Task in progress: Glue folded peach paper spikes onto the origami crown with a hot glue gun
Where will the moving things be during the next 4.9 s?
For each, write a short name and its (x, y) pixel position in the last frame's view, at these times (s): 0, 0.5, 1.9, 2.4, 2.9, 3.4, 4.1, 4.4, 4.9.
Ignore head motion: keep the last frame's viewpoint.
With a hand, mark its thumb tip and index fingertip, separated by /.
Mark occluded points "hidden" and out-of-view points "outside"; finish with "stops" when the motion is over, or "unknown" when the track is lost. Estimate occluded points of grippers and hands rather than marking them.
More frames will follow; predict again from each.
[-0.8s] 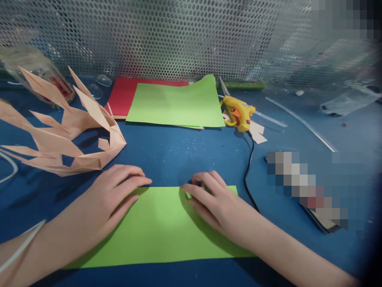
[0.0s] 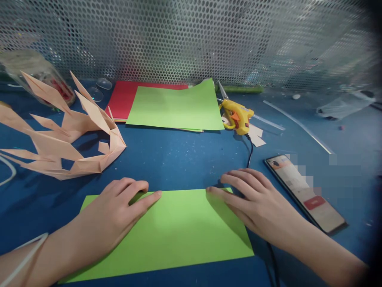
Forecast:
folded green paper sheet: (167, 231) (166, 229) (182, 201) (199, 185) (220, 193) (153, 222) (159, 223) (165, 211) (157, 223)
left hand: (127, 201)/(158, 195) (131, 204)/(159, 196) (131, 176)/(129, 186) (129, 177)/(126, 184) (138, 173)/(132, 148) (135, 196)/(147, 179) (151, 211)/(155, 192) (138, 209)/(156, 190) unknown
right hand: (228, 195)/(211, 192) (251, 199)/(237, 192) (226, 161)/(220, 169) (258, 146)/(250, 154) (271, 190)/(259, 176) (189, 249)/(183, 236) (178, 216)/(186, 195) (186, 195)/(193, 183) (168, 235)/(177, 227)

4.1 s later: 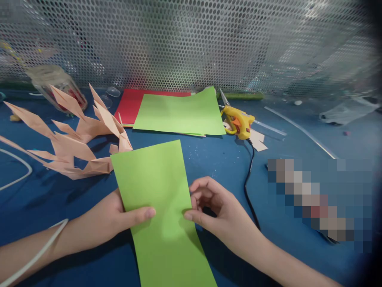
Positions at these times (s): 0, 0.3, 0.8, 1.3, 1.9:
folded green paper sheet: (164, 219) (170, 208) (163, 219) (169, 217) (195, 220)
left hand: (157, 207)/(160, 191) (147, 202)/(162, 189) unknown
right hand: (182, 213)/(190, 194) (190, 194)/(196, 184) (173, 229)/(181, 223) (200, 202)/(219, 214) (212, 167)/(207, 164)

